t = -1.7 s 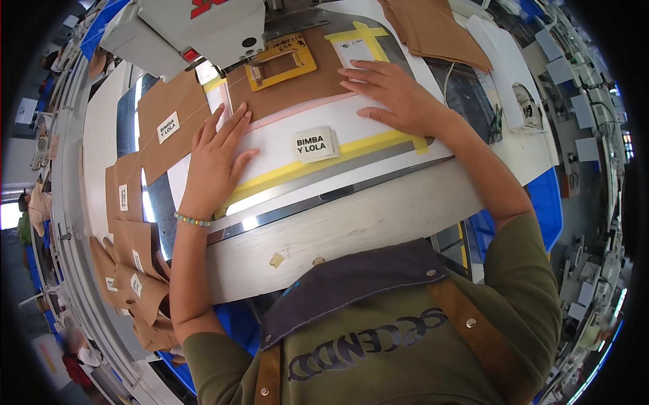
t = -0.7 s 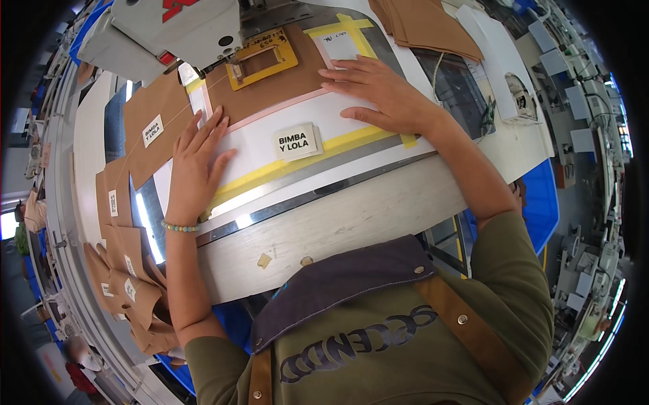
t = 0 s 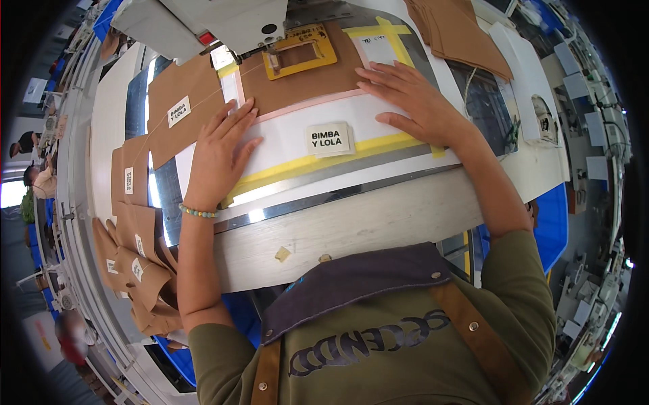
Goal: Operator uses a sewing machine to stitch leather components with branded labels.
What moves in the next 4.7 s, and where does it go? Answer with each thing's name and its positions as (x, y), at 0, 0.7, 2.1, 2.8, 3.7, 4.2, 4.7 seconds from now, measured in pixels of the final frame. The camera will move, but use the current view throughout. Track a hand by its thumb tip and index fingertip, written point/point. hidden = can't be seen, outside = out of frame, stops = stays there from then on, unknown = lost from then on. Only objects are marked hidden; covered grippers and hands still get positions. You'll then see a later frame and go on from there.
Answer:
white BIMBA Y LOLA label: (328, 139) (323, 136) (295, 59) (293, 61) (288, 55) (293, 47) (293, 50)
left hand: (256, 140)/(254, 111) (253, 138)/(253, 112) (292, 98)/(287, 67) (270, 97)/(269, 72) outside (346, 302)/(379, 273) (252, 95)/(256, 70)
right hand: (378, 118)/(363, 84) (348, 143)/(343, 135) (317, 66)/(308, 55) (316, 63)/(290, 65) (313, 57)/(289, 57) (318, 63)/(299, 54) (413, 28)/(408, 18)

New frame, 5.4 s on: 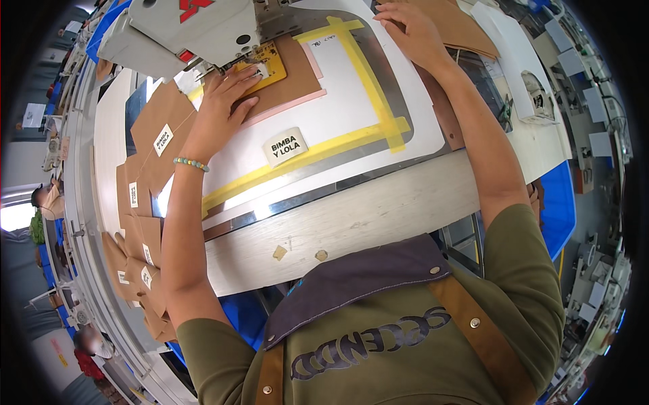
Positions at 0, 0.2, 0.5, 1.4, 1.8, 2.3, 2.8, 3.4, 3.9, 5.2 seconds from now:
brown leather panel: (276, 87) (277, 88) (273, 88) (265, 79) (271, 76) (272, 88) (183, 110) stops
brown leather panel: (456, 28) (456, 28) (456, 28) (456, 28) (472, 27) (450, 23) (428, 24) (342, 49) (296, 75) (286, 83)
brown leather panel: hidden hidden hidden hidden hidden hidden hidden (409, 30) (392, 26) (441, 26)
white BIMBA Y LOLA label: (255, 73) (255, 73) (254, 73) (176, 115) stops
brown leather panel with label: (164, 135) (164, 135) (164, 135) (164, 135) (164, 135) (172, 131) (134, 160) stops
left hand: (252, 100)/(256, 78) (253, 100)/(257, 78) (252, 99)/(257, 78) (229, 108)/(219, 81) (221, 107)/(220, 86) (220, 120)/(225, 109) (146, 156)/(143, 140) (281, 130)/(286, 93) (238, 118)/(241, 108) (254, 142)/(250, 111)
right hand: (385, 25)/(380, 21) (386, 24)/(381, 21) (387, 24)/(381, 22) (386, 27)/(381, 25) outside (429, 37)/(428, 30) (395, 17)/(388, 10) (331, 117)/(314, 116) (436, 19)/(441, 13) (356, 111)/(338, 80)

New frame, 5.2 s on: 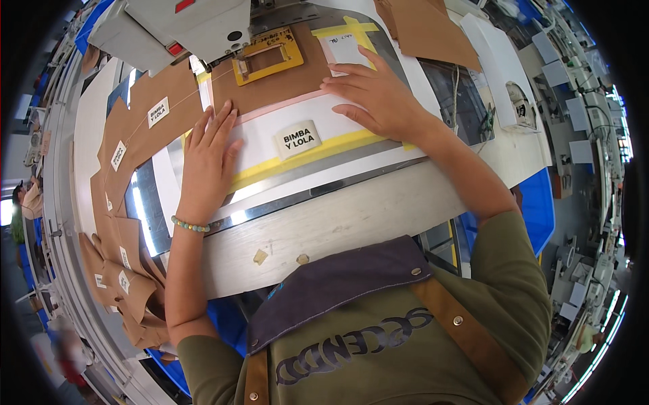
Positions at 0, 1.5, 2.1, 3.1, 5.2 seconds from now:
white BIMBA Y LOLA label: (298, 139) (298, 139) (298, 139) (298, 139) (263, 65)
left hand: (236, 143)/(233, 111) (230, 143)/(225, 113) (220, 145)/(215, 111) (228, 142)/(223, 129) (252, 104)/(248, 76)
right hand: (340, 115)/(324, 83) (338, 108)/(328, 75) (335, 115)/(320, 85) (337, 113)/(322, 84) (281, 79)/(275, 66)

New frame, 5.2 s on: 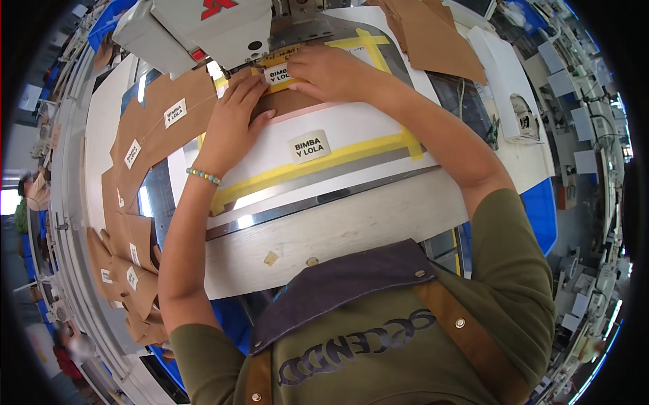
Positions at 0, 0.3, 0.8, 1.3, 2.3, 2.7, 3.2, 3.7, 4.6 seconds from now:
brown leather panel: (286, 95) (286, 95) (286, 95) (286, 95) (290, 90) (289, 92) (287, 91) (279, 80) (291, 87)
white BIMBA Y LOLA label: (281, 74) (277, 74) (279, 75) (274, 61) (264, 77) (263, 78) (265, 77) (260, 64) (170, 118)
left hand: (269, 111)/(266, 84) (261, 126)/(259, 99) (246, 127)/(245, 103) (239, 128)/(239, 103) (256, 111)/(254, 85) (258, 109)/(261, 86) (257, 108)/(262, 86) (250, 97)/(249, 75) (233, 105)/(238, 93)
right hand: (297, 88)/(291, 75) (297, 88)/(283, 77) (289, 93)/(280, 79) (287, 84)/(279, 68) (356, 37)/(352, 25) (356, 39)/(351, 31) (355, 39)/(350, 33) (353, 43)/(349, 39) (425, 29)/(418, 9)

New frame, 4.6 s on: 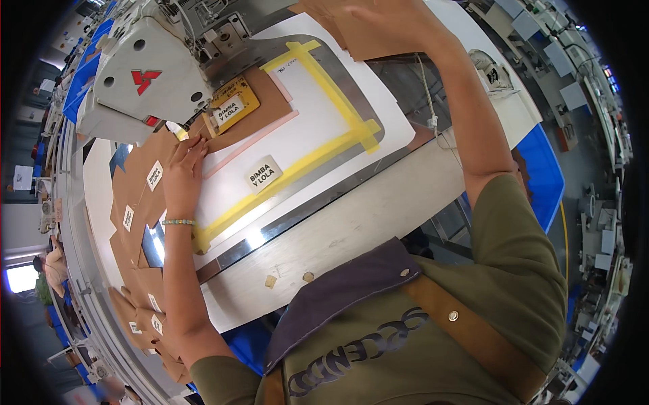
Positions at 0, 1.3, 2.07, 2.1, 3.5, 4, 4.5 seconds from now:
brown leather panel: (243, 122) (152, 175) stops
brown leather panel: (373, 28) (275, 80) (242, 127) (242, 127) (242, 129) (242, 130) (238, 134)
left hand: (202, 152)/(202, 140) (218, 178)/(218, 153) (229, 188)/(220, 160) (229, 188)/(221, 160) (219, 190)/(214, 163) stops
right hand: (344, 21)/(330, 4) (264, 136)/(252, 139) (312, 127)/(291, 105) (313, 127)/(292, 105) (305, 136)/(289, 99) (312, 138)/(289, 113) (310, 139)/(293, 113)

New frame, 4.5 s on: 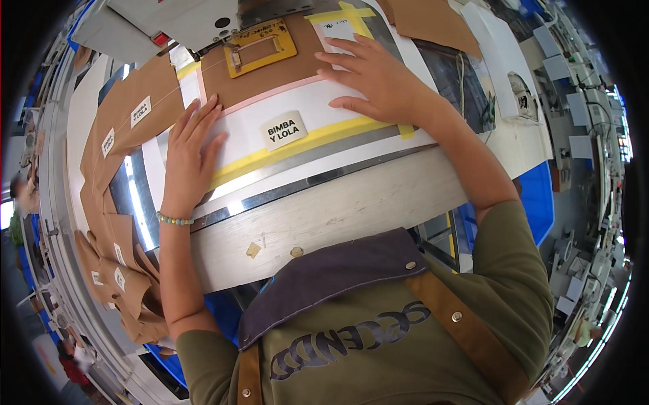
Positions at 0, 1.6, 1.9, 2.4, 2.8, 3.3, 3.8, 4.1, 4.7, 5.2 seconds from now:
brown leather panel: (264, 73) (238, 72) (238, 72) (238, 72) (238, 72) (238, 72) (238, 72) (250, 54) (241, 74) (241, 76)
white BIMBA Y LOLA label: (283, 130) (254, 53) (247, 53) (253, 50) (253, 51) (251, 38) (249, 39) (249, 39) (229, 61) (229, 62)
left hand: (218, 135)/(218, 107) (244, 98)/(244, 67) unknown
right hand: (333, 103)/(322, 72) (273, 63)/(256, 61) (273, 57)/(250, 60) (280, 55)/(258, 56) (273, 57)/(256, 57) (265, 60)/(252, 48) (344, 28)/(334, 10) (356, 11)/(351, 2) (347, 16)/(342, 10) (348, 18)/(344, 11)

